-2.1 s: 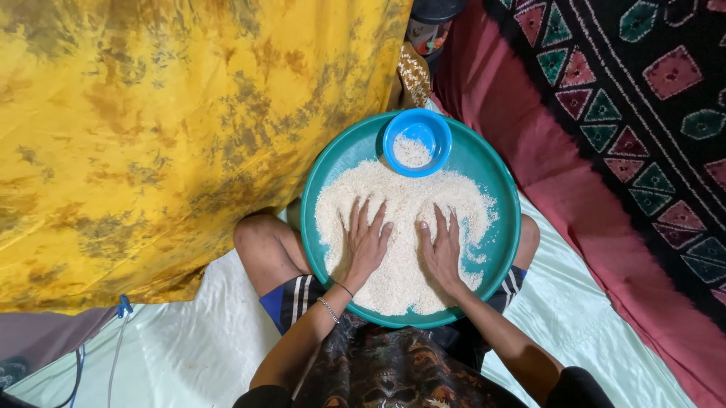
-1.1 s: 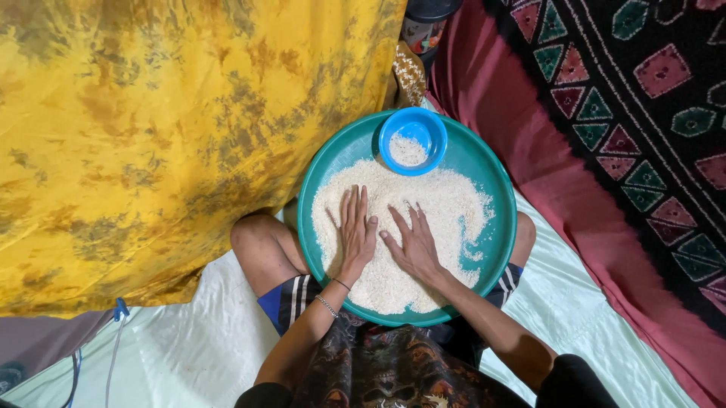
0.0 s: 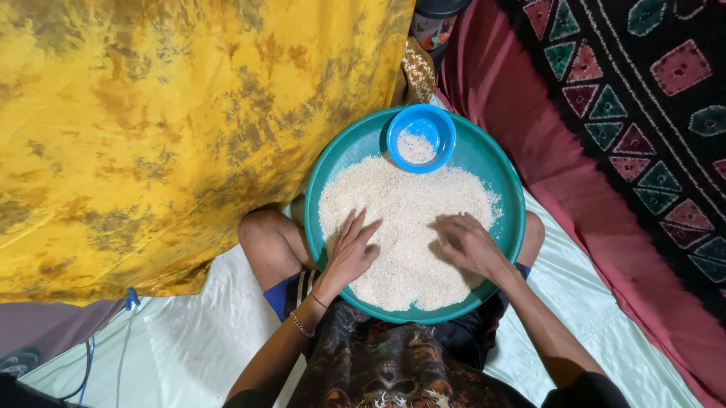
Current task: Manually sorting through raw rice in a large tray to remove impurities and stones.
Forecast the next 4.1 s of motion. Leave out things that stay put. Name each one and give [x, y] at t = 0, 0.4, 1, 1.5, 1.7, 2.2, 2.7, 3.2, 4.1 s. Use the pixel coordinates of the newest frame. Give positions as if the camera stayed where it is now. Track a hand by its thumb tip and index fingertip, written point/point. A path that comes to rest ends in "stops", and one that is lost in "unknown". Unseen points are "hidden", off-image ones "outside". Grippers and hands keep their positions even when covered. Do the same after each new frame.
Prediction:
left hand: [377, 248]/[382, 223] [386, 211]/[377, 197] [391, 224]/[388, 199] [372, 207]/[368, 190] [366, 209]/[354, 185] [377, 209]/[369, 193] [386, 199]/[375, 167] [391, 205]/[386, 187] [394, 202]/[388, 176]
right hand: [439, 246]/[431, 228] [405, 220]/[417, 201] [405, 251]/[404, 223] [449, 217]/[455, 198] [435, 216]/[448, 193] [417, 229]/[417, 214] [430, 199]/[447, 175] [415, 219]/[422, 204] [415, 205]/[425, 185]

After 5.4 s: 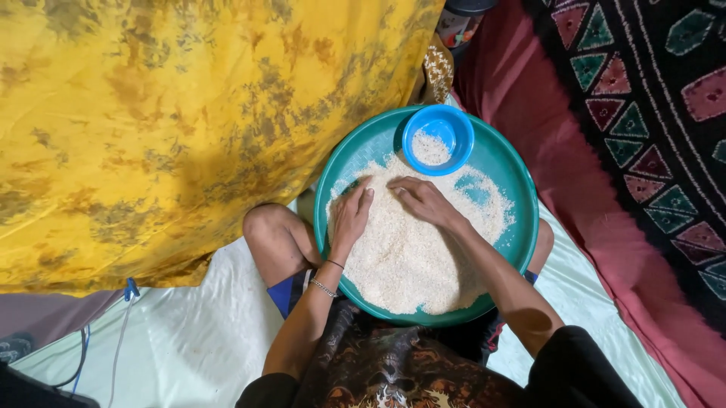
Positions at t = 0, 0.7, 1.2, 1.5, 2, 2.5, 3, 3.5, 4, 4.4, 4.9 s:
left hand: [370, 186]/[372, 174] [411, 220]/[418, 215] [395, 214]/[397, 199] [382, 214]/[383, 193] [398, 228]/[393, 202] [428, 245]/[419, 203] [404, 224]/[407, 208] [396, 230]/[402, 219] [393, 214]/[391, 201] [411, 213]/[399, 189] [405, 211]/[406, 202]
right hand: [396, 189]/[384, 188] [429, 233]/[426, 218] [438, 228]/[439, 205] [424, 223]/[421, 204] [403, 241]/[402, 216] [436, 240]/[435, 218] [418, 231]/[416, 221] [440, 243]/[425, 224] [443, 216]/[449, 234] [442, 220]/[437, 212] [414, 223]/[413, 208]

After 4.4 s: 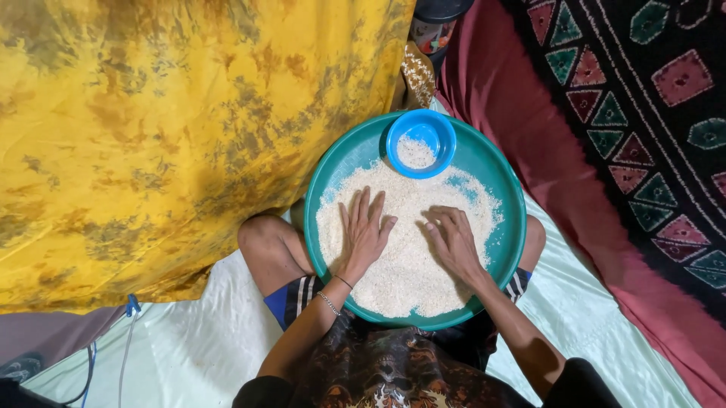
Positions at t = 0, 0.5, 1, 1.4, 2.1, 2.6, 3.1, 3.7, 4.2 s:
left hand: [396, 216]/[384, 193] [391, 214]/[392, 205] [391, 209]/[383, 206] [371, 220]/[372, 206] [360, 229]/[365, 221] [376, 252]/[375, 246] [364, 234]/[363, 232] [389, 197]/[390, 196] [411, 159]/[410, 163]
right hand: [426, 221]/[423, 214] [399, 225]/[399, 211] [404, 222]/[408, 224] [427, 228]/[423, 215] [399, 235]/[396, 231] [401, 227]/[400, 228] [386, 235]/[385, 235] [416, 195]/[415, 197] [421, 160]/[423, 162]

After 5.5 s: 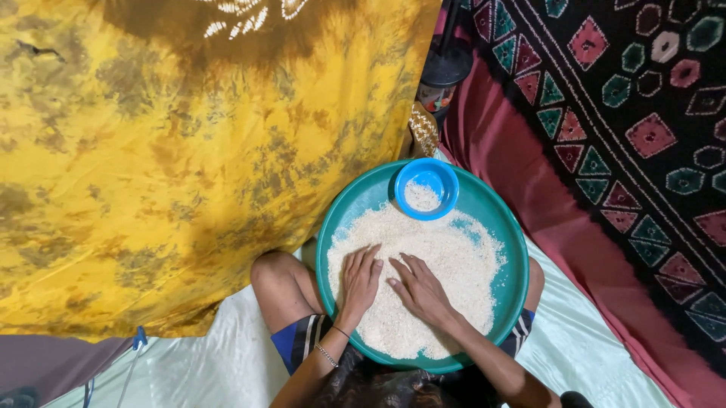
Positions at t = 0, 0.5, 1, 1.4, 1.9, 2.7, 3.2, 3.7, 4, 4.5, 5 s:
left hand: [380, 258]/[382, 245] [408, 297]/[396, 250] [393, 285]/[394, 236] [397, 270]/[397, 252] [396, 262]/[399, 251] [395, 239]/[387, 231] [392, 241]/[389, 237] [397, 251]/[395, 243] [392, 255]/[388, 247] [387, 256]/[382, 238] [419, 286]/[407, 246]
right hand: [387, 277]/[390, 260] [424, 307]/[427, 270] [434, 298]/[416, 266] [437, 287]/[420, 265] [430, 272]/[414, 257] [406, 262]/[410, 242] [413, 259]/[410, 246] [433, 267]/[422, 250] [437, 264]/[435, 264] [398, 262]/[403, 250] [422, 284]/[425, 262]

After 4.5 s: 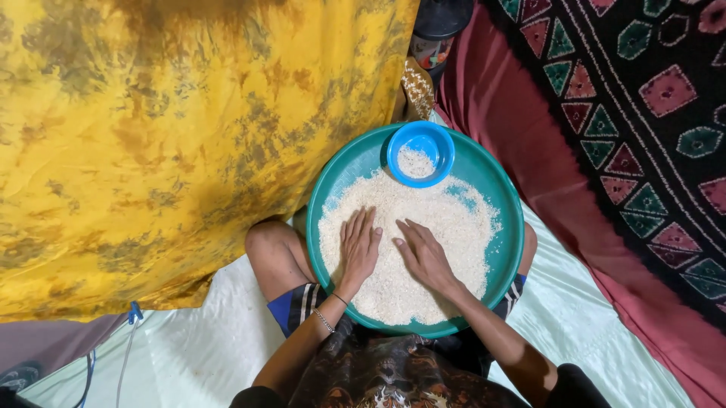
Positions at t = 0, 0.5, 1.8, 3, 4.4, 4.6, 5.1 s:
left hand: [381, 227]/[375, 207] [414, 257]/[402, 216] [393, 222]/[386, 205] [396, 260]/[387, 225] [386, 233]/[384, 218] [381, 222]/[367, 201] [397, 212]/[385, 204]
right hand: [393, 235]/[397, 221] [417, 254]/[419, 231] [419, 230]/[419, 218] [415, 274]/[410, 240] [434, 238]/[428, 228] [442, 226]/[451, 210] [406, 233]/[414, 214]

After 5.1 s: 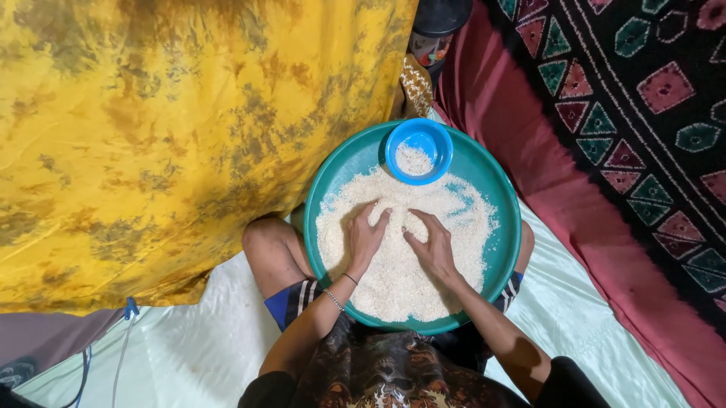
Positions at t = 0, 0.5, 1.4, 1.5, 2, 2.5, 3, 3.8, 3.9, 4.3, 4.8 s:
left hand: [393, 207]/[381, 200] [387, 203]/[366, 212] [383, 223]/[384, 233] [376, 226]/[381, 221] [382, 234]/[381, 210] [372, 228]/[372, 201] [370, 232]/[363, 204] [382, 235]/[375, 211] [379, 235]/[373, 211] [384, 230]/[380, 215] [385, 209]/[379, 220]
right hand: [402, 228]/[410, 209] [420, 223]/[419, 216] [415, 231]/[409, 226] [415, 229]/[410, 227] [396, 245]/[395, 238] [412, 241]/[414, 223] [380, 240]/[384, 215] [422, 248]/[423, 228] [428, 245]/[428, 226] [432, 244]/[423, 217] [427, 216]/[435, 227]

